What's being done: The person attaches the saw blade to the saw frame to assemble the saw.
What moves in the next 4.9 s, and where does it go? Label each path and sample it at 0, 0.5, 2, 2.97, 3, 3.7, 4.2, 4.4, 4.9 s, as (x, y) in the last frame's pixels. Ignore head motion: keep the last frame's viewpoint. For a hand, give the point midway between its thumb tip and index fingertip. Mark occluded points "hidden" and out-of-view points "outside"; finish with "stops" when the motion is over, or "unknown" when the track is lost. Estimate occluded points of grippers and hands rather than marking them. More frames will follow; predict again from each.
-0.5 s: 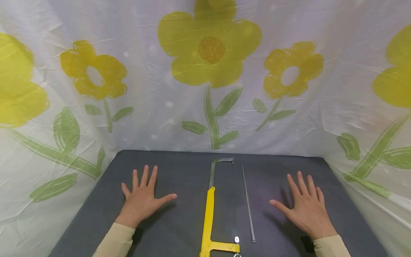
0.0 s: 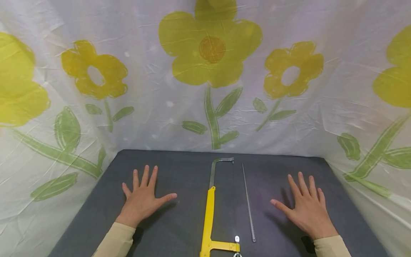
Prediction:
left hand: (162, 179) (163, 179) (198, 185) (212, 197) (212, 197) (211, 200) (209, 204) stops
right hand: (277, 187) (275, 187) (241, 193) (233, 203) (234, 202) (240, 201) (245, 212) stops

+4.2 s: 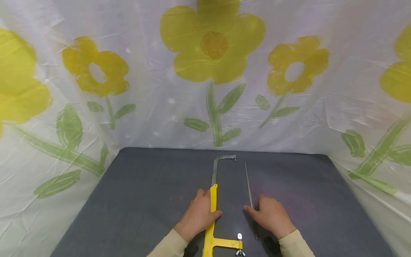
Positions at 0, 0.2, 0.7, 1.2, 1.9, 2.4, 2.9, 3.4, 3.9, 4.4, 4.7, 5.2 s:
thin metal saw blade: (250, 197) (250, 197) (249, 194) (248, 194) (249, 193) (249, 192) (249, 193) (249, 192) (248, 192) (247, 191) (244, 190) (241, 189)

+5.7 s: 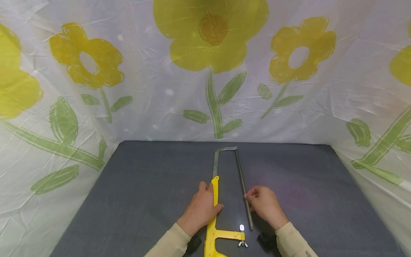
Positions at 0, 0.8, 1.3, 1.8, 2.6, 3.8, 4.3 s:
right hand: (243, 197) (239, 197) (238, 198) (237, 198) (237, 199) (237, 202) (237, 190)

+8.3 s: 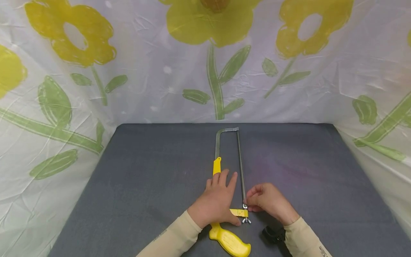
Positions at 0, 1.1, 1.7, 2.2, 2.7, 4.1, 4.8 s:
left hand: (235, 196) (237, 207) (236, 216) (231, 212) (232, 217) (224, 205) (210, 172)
right hand: (241, 200) (241, 199) (242, 200) (242, 200) (241, 199) (241, 201) (245, 217)

